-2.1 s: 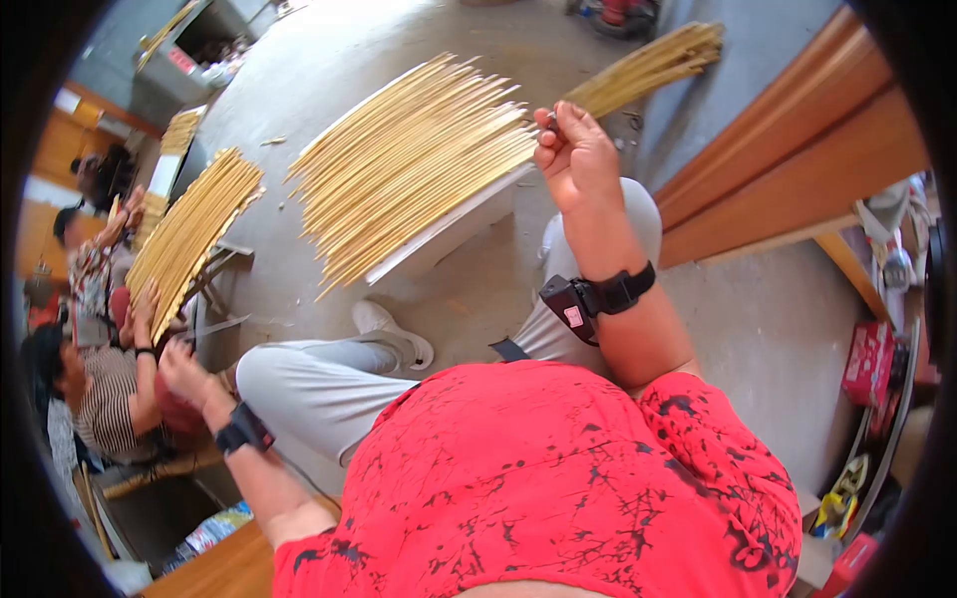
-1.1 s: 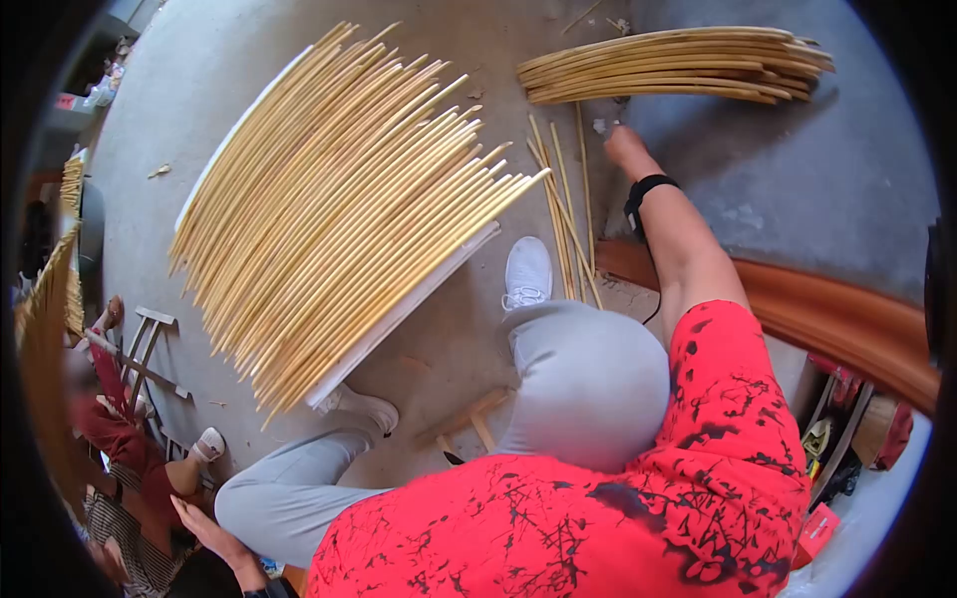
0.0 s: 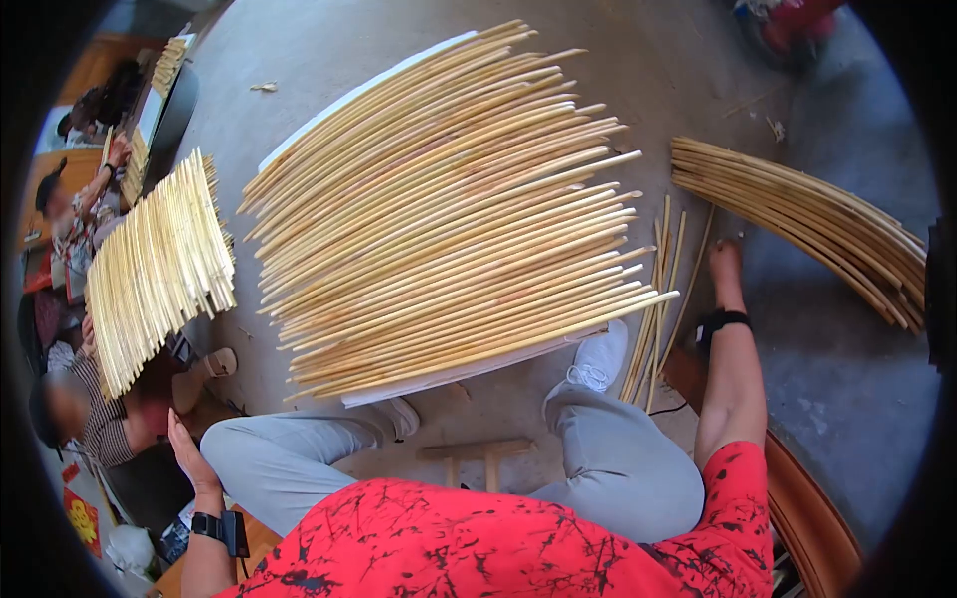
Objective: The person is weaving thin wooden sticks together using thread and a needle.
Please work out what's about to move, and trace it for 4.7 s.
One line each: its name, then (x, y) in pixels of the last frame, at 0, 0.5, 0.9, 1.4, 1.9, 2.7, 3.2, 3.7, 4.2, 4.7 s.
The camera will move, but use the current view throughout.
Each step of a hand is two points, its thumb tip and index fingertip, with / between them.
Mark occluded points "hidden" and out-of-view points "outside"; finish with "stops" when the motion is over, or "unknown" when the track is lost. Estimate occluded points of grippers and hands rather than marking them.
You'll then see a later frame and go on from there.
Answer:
small white wad of thread: (721, 245) (725, 435) outside (231, 557) (278, 582) (281, 583) (278, 594) (274, 592) (279, 585) (280, 579)
left hand: (175, 424)/(170, 405) (176, 484)/(161, 457) (217, 597)/(185, 581) (217, 564)/(224, 544) outside/(255, 559) (303, 596)/(256, 566) (287, 597)/(260, 587) (285, 594)/(244, 582) (289, 584)/(246, 576) (289, 584)/(243, 563)
right hand: (708, 243)/(712, 241) (725, 450)/(719, 451) unknown

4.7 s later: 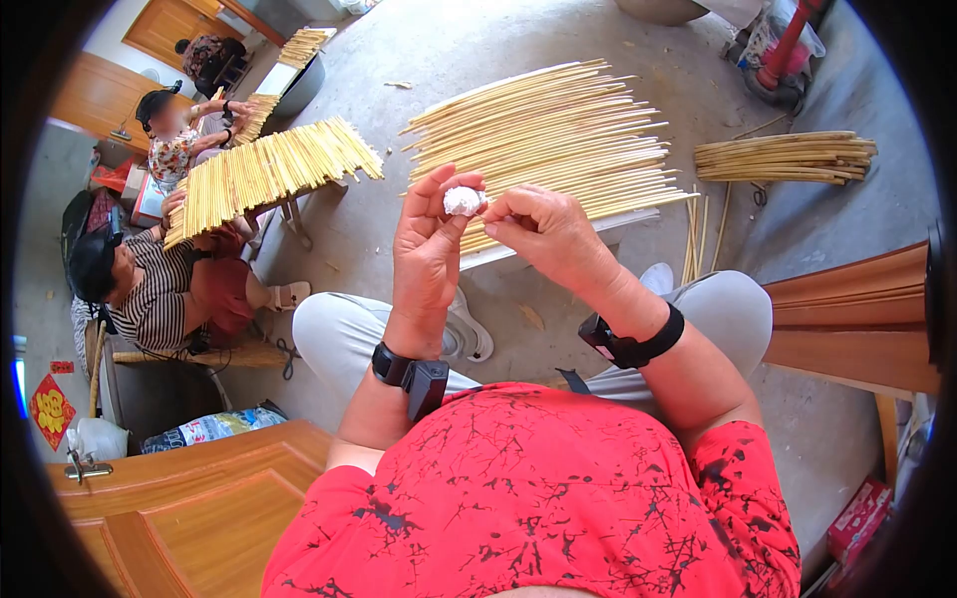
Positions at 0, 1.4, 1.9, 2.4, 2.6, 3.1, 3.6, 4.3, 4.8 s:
small white wad of thread: (464, 200) (476, 221) (479, 258) (470, 258) (464, 260) (472, 262) hidden hidden hidden
thin sewing needle: (484, 218) (523, 170) (500, 208) (500, 208) (500, 208) (500, 208) hidden hidden (495, 219)
left hand: (469, 208)/(453, 160) (483, 226)/(475, 200) (494, 212)/(495, 200) (488, 212)/(492, 214) (481, 210)/(485, 211) (486, 207)/(489, 209) (486, 213)/(489, 217) (509, 227)/(510, 229) (476, 210)/(478, 214)
right hand: (493, 222)/(500, 217) (526, 170)/(524, 188) (506, 205)/(517, 201) (526, 178)/(534, 179) (522, 179)/(526, 182) (510, 209)/(519, 207) (514, 218)/(513, 210) (519, 216)/(534, 219) (508, 218)/(508, 220)

